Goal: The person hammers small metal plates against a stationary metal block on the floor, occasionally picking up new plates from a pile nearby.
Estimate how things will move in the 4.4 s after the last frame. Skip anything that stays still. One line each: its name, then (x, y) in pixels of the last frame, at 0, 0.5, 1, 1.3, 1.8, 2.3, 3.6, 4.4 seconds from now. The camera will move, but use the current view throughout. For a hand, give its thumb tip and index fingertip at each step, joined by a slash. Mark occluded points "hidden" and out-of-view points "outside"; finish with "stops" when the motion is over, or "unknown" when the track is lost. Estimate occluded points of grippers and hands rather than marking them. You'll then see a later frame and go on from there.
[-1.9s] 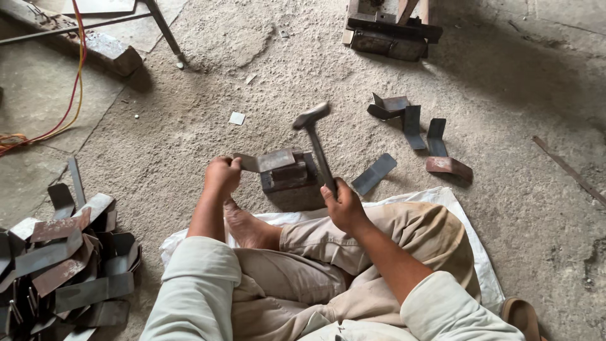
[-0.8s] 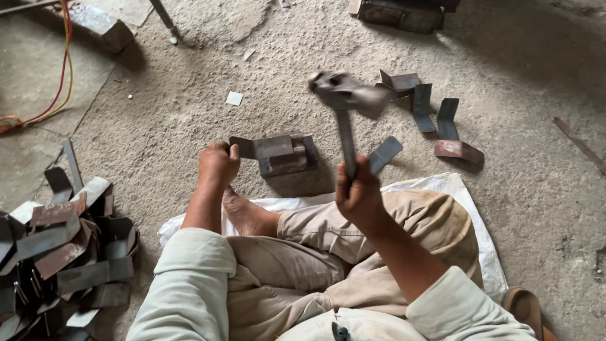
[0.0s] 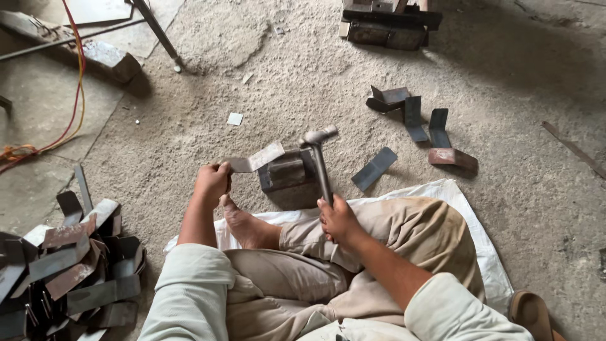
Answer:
ball-peen hammer: (320, 163) (323, 196) (334, 197) (333, 188) (332, 190) (328, 194) (326, 105) (459, 136)
bent gray-brown metal plate: (256, 160) (370, 131) hidden hidden hidden (435, 121) stops
bent dark gray metal plate: (102, 292) hidden hidden hidden (66, 315) (254, 170) (271, 164) (268, 162)
left hand: (228, 163)/(231, 173) (306, 171)/(306, 161) (182, 221)/(172, 212) (121, 283)/(107, 286) (113, 286)/(114, 291) (237, 172)/(237, 173) (255, 161)/(251, 167) (253, 160)/(251, 165)
right hand: (321, 202)/(324, 205) (317, 212)/(321, 221) (327, 208)/(334, 215) (330, 198)/(332, 203) (330, 198)/(332, 203) (326, 200)/(327, 207) (324, 169)/(326, 170) (345, 169)/(345, 169)

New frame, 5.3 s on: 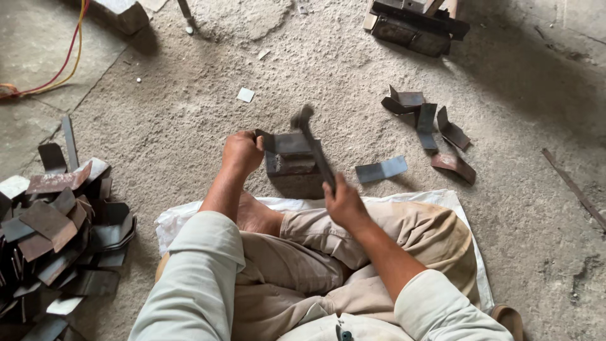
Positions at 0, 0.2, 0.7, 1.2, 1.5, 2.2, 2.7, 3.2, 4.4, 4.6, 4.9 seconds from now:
ball-peen hammer: (314, 147) (412, 81) (340, 106) (320, 144) (431, 87) (354, 171) (340, 190) (343, 182) (336, 176) (349, 155) (369, 156)
bent dark gray metal plate: (283, 143) (283, 142) (281, 143) (280, 144) (280, 145) (274, 139) (414, 145) (426, 174) stops
bent rusty metal plate: hidden hidden hidden hidden hidden hidden hidden hidden (123, 224) (220, 159) (288, 141)
left hand: (261, 138)/(257, 143) (262, 137)/(257, 141) (260, 138)/(256, 143) (259, 140)/(254, 144) (259, 140)/(253, 144) (251, 139)/(250, 151) (324, 179)/(330, 165) (197, 203)/(197, 188) (123, 231)/(118, 234) (193, 175)/(170, 148) (266, 135)/(262, 129)
right hand: (326, 176)/(330, 176) (372, 152)/(375, 154) (346, 162)/(347, 165) (333, 179)/(338, 178) (381, 164)/(383, 165) (347, 196)/(347, 205) (333, 201)/(335, 209) (336, 183)/(342, 192) (343, 193)/(340, 200) (349, 198)/(349, 203) (357, 193)/(357, 197)

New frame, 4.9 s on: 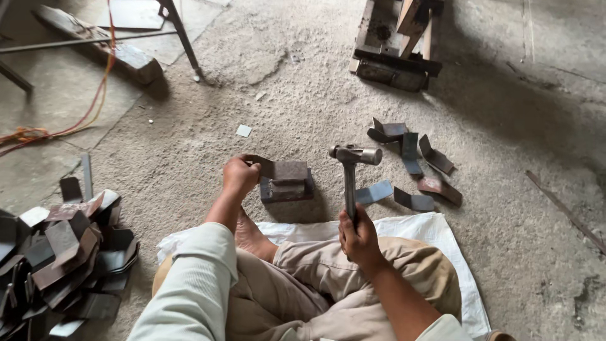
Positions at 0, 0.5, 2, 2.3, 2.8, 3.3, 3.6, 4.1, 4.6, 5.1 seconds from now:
ball-peen hammer: (350, 180) (454, 196) (301, 174) (372, 110) (320, 140) (306, 170) (348, 140) (339, 166) (310, 222) (323, 223)
bent rusty metal plate: (279, 170) (282, 171) (278, 171) (276, 171) (274, 169) (273, 169) (273, 169) (270, 164) (358, 155) (360, 160)
bent brown metal plate: hidden hidden (59, 211) (59, 211) (59, 211) (59, 211) (59, 211) (59, 211) (50, 219) (43, 225)
left hand: (259, 164)/(256, 159) (261, 168)/(255, 172) (257, 169)/(251, 171) (256, 168)/(248, 169) (255, 167)/(249, 169) (253, 166)/(247, 169) (253, 166)/(246, 167) (245, 163)/(245, 174) (280, 193)/(283, 174) (100, 241)/(95, 245)
right hand: (341, 215)/(342, 219) (372, 189)/(378, 177) (306, 194)/(311, 189) (341, 162)/(342, 166) (321, 181)/(323, 184) (316, 192)/(319, 194) (333, 179)/(334, 179) (333, 191)/(335, 203) (308, 232)/(315, 241) (321, 227)/(327, 234)

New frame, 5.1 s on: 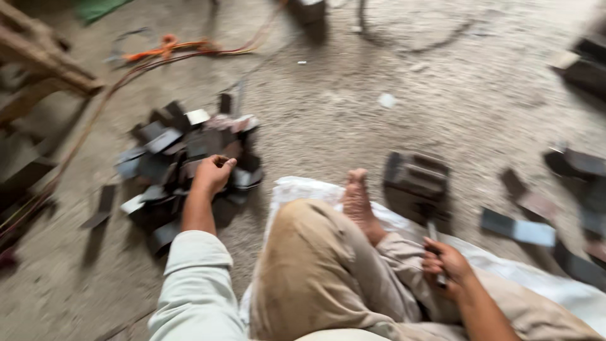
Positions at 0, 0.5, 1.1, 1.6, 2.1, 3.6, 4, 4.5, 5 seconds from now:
ball-peen hammer: (433, 235) (442, 233) (419, 236) (488, 202) outside (467, 160) (543, 185) outside (485, 183)
bent brown metal plate: (217, 142) (209, 142) (369, 135) (431, 154) (421, 152) (414, 154) (411, 154) stops
left hand: (236, 162)/(230, 163) (220, 163)/(218, 160) (346, 132)/(338, 131) (398, 144)/(389, 133) (396, 145)/(387, 148) (390, 142)/(380, 142) (388, 143)/(379, 146) (388, 143)/(378, 145) (386, 138)/(383, 148)
right hand: (428, 238)/(433, 249) (441, 237)/(437, 246) (417, 238)/(415, 247) (461, 224)/(460, 232) (564, 250)/(571, 241) (456, 196)/(457, 200) (474, 205)/(478, 200) (525, 205)/(526, 200) (463, 225)/(461, 232)

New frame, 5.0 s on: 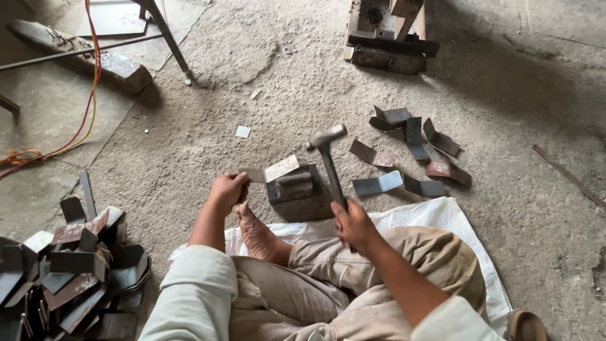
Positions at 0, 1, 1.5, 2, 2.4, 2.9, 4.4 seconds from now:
ball-peen hammer: (330, 169) (331, 231) (327, 224) (324, 230) (341, 207) (486, 196) (389, 168)
bent brown metal plate: (270, 171) (378, 155) stops
bent blue-gray metal plate: (76, 262) (51, 272) (38, 276) (174, 215) (275, 170) stops
left hand: (246, 172)/(249, 182) (134, 238)/(127, 241) (99, 272)/(90, 276) (207, 191)/(200, 196) (261, 169)/(251, 158) (262, 171)/(259, 178) (258, 171)/(253, 176)
right hand: (335, 208)/(338, 214) (331, 236)/(340, 243) (331, 230)/(333, 237) (325, 237)/(335, 248) (337, 226)/(343, 235) (418, 184)/(422, 183) (336, 189)/(342, 177)

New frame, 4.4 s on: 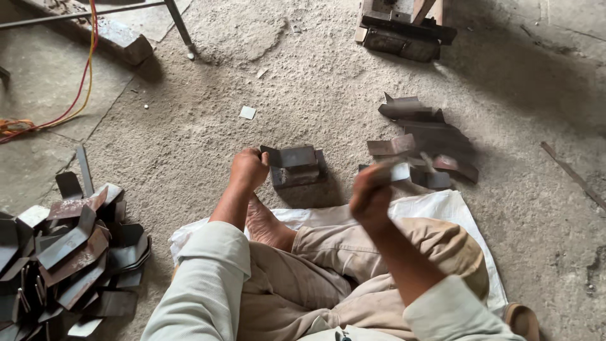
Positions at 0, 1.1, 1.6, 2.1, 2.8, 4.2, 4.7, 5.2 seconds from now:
ball-peen hammer: (407, 161) (369, 127) (329, 213) (330, 217) (337, 209) (375, 151) (495, 230) (407, 94)
bent blue-gray metal plate: (289, 156) (295, 155) (342, 129) hidden hidden (415, 170) stops
bent dark gray metal plate: hidden hidden hidden hidden (62, 217) (286, 148) stops
left hand: (267, 153)/(261, 159) (265, 150)/(258, 155) (288, 154)/(293, 157) (217, 177)/(211, 163) (118, 228)/(93, 228) (266, 148)/(255, 145) (267, 150)/(262, 156) (265, 148)/(260, 155)
right hand: (349, 179)/(356, 167) (358, 176)/(361, 179) (323, 226)/(331, 239) (327, 229)/(336, 238) (340, 216)/(339, 223) (354, 198)/(357, 196) (445, 216)/(432, 191) (364, 149)/(357, 152)

